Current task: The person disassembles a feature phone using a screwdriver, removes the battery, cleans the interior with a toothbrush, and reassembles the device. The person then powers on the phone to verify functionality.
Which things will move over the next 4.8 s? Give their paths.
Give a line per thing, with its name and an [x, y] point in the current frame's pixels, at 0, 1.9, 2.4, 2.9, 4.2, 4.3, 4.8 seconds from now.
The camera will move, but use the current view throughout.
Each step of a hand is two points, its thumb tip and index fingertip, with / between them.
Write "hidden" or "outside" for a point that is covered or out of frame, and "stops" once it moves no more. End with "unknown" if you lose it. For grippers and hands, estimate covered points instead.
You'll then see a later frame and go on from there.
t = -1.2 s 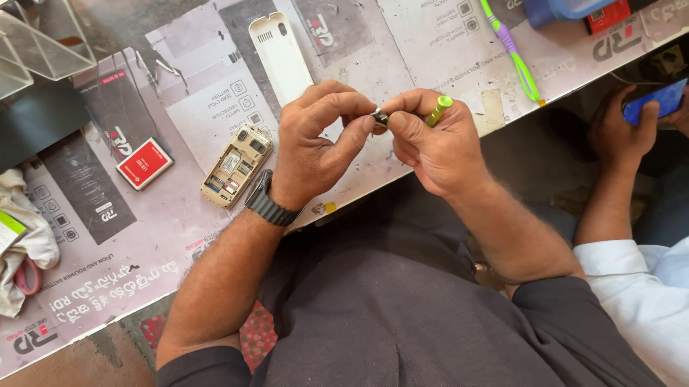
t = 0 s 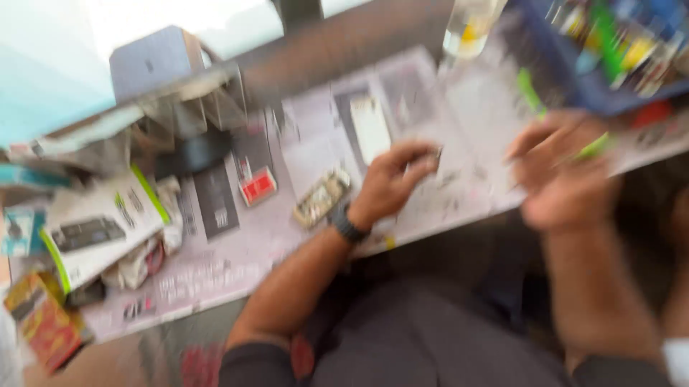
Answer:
green precision screwdriver: [588, 151] hidden [373, 57] [441, 16] [479, 170] [477, 171] [473, 183]
bunch of metal screwdriver bits: [436, 155] [435, 151] [423, 156] [420, 141] [430, 175] stops
left hand: [427, 167]/[431, 152] [428, 160]/[434, 151] [419, 164]/[425, 155] [415, 149]/[423, 139] [430, 182]/[430, 168] [427, 182]/[430, 168] [426, 186]/[426, 170]
right hand: [552, 123]/[514, 139] outside [347, 56]/[346, 61] outside [440, 176]/[439, 174] [439, 175]/[438, 173] [435, 180]/[435, 180]

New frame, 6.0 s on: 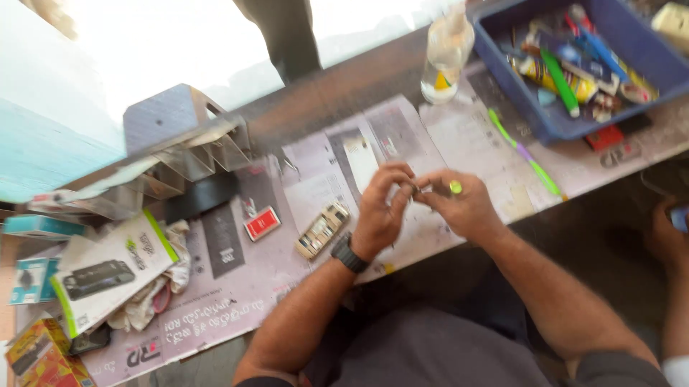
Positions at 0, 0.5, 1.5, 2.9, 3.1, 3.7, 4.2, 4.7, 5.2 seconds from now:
green precision screwdriver: [452, 188] [468, 190] [468, 207] [457, 206] [460, 206] [470, 219] [459, 227] [474, 224] [482, 189]
bunch of metal screwdriver bits: [415, 190] [422, 188] [420, 203] [421, 209] [420, 207] [423, 207] [423, 212] [422, 216] [418, 209]
left hand: [409, 183]/[409, 178] [421, 199]/[424, 190] [423, 210]/[416, 197] [426, 213]/[421, 201] [424, 213]/[418, 201] [427, 216]/[419, 202] [429, 218]/[422, 206] [429, 221]/[424, 208] [424, 215]/[416, 203]
right hand: [417, 196]/[415, 183] [422, 196]/[424, 184] [427, 215]/[427, 201] [428, 204]/[427, 203] [429, 203]/[426, 200] [431, 212]/[432, 198] [431, 210]/[429, 205] [439, 214]/[436, 211] [448, 195]/[446, 196]

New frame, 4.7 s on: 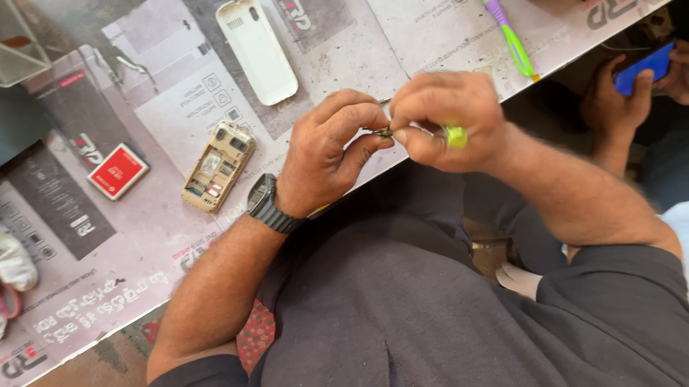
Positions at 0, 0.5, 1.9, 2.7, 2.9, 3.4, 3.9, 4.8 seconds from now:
green precision screwdriver: [454, 137] [467, 74] [466, 57] [456, 69] [420, 120] [463, 80] [457, 87] [510, 41]
bunch of metal screwdriver bits: [381, 131] [374, 122] [353, 107] [360, 104] [366, 109] [372, 110] [392, 93] [429, 60]
left hand: [392, 139]/[384, 121] [384, 129]/[372, 114] [364, 116]/[355, 103] [368, 115]/[357, 102] [377, 116]/[366, 102] [379, 112]/[371, 102] [444, 79]/[438, 80] [315, 174]/[301, 175]
right hand: [405, 122]/[401, 120] [417, 88]/[412, 89] [451, 61]/[452, 52] [431, 80]/[441, 67] [391, 113]/[388, 100] [446, 85]/[450, 76] [472, 94]/[485, 91] [489, 49]/[522, 8]

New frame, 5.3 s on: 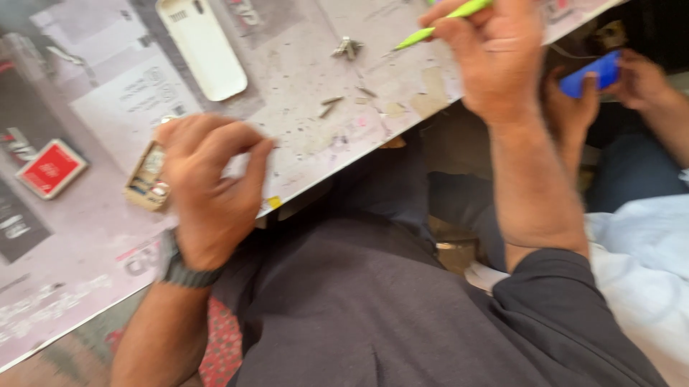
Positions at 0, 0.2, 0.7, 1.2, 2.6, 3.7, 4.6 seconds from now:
green precision screwdriver: [441, 24] [459, 20] [482, 15] [448, 49] [414, 9] hidden [397, 25]
bunch of metal screwdriver bits: [346, 48] [346, 48] [330, 37] [315, 25] [324, 46] [324, 46] [368, 52]
left hand: [273, 141]/[259, 147] [309, 96]/[307, 76] [332, 44]/[345, 39] [317, 48]/[320, 27] [207, 145]/[147, 103] [125, 231]/[116, 230] [186, 211]/[136, 193]
right hand: [441, 20]/[451, 0] [463, 17]/outside [479, 12]/outside [450, 50]/[476, 23] [428, 16]/outside outside [372, 72]/[380, 41]

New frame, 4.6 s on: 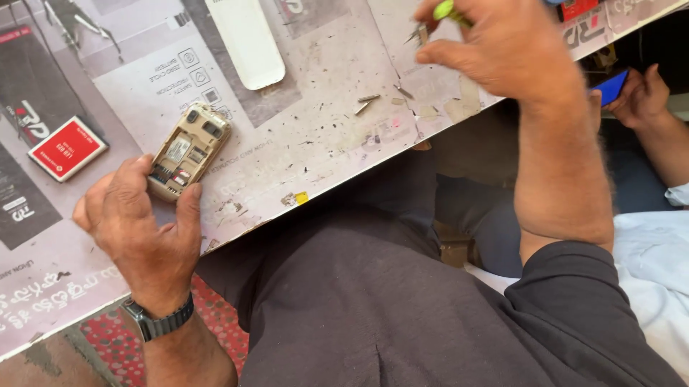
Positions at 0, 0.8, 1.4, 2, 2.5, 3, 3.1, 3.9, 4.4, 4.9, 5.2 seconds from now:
green precision screwdriver: [446, 10] [463, 34] [578, 22] outside outside [355, 94] [340, 123] [303, 133] [296, 117] [291, 116] [289, 116]
bunch of metal screwdriver bits: [419, 33] [379, 58] stops
left hand: [201, 187]/[152, 163] [199, 185]/[151, 171] [180, 187]/[140, 175] [184, 184]/[143, 178] [193, 191]/[147, 184] [185, 184]/[146, 180] [182, 181]/[144, 178] [187, 189]/[145, 182] [185, 190]/[157, 183] [241, 185]/[227, 180] [270, 175]/[256, 168]
right hand: [412, 57]/[425, 24] [436, 46]/[443, 37] outside/[550, 13] outside outside unknown

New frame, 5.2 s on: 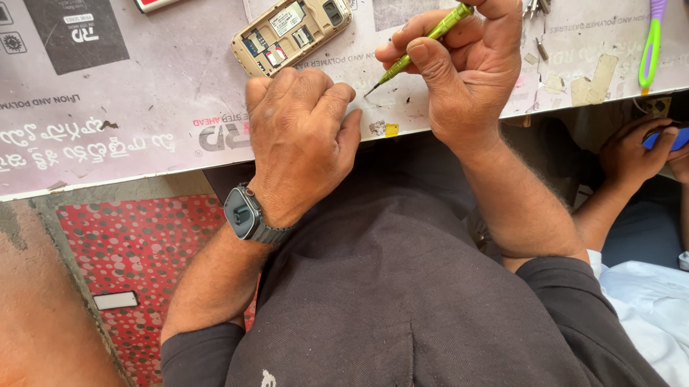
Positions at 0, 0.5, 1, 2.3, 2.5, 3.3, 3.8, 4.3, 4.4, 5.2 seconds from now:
green precision screwdriver: [424, 44] [427, 42] [409, 100] [385, 154] [383, 155] [486, 117] [434, 82] [426, 80] [426, 81] [430, 77]
left hand: [357, 110]/[350, 95] [358, 104]/[350, 94] [337, 114]/[336, 115] [281, 134]/[278, 150] [293, 169]/[286, 174] [338, 118]/[327, 136] [325, 119]/[325, 114] [325, 119]/[327, 116] [326, 121]/[328, 115] [349, 116]/[347, 107]
right hand: [420, 49]/outside [430, 43]/outside [428, 103]/[444, 92] [400, 167]/[391, 146] [404, 168]/[385, 154] [505, 130]/[496, 111] [450, 90]/[468, 50] [438, 86]/[456, 48] [437, 87]/[455, 48] [444, 82]/[461, 43]

